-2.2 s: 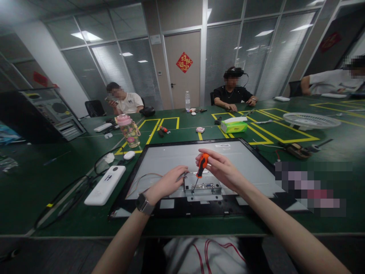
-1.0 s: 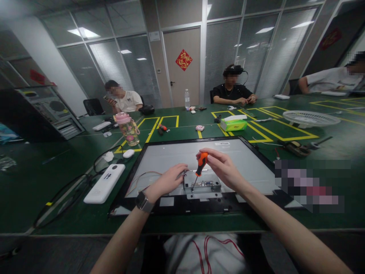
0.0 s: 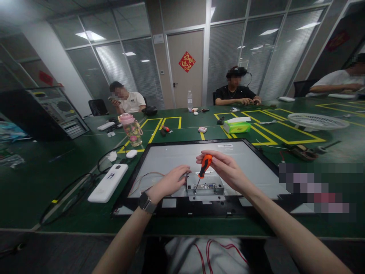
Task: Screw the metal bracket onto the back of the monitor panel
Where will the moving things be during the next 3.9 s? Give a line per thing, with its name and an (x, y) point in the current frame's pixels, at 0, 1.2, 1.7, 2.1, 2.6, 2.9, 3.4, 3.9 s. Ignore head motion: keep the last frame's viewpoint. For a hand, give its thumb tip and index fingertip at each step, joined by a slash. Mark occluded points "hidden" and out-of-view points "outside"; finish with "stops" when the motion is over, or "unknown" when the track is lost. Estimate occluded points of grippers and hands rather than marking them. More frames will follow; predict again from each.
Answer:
right hand: (212, 159)/(202, 153) (210, 161)/(203, 155) (213, 159)/(205, 156) (212, 159)/(204, 156) (209, 160)/(201, 153) (210, 159)/(201, 151) (208, 162)/(203, 157) (210, 161)/(207, 159)

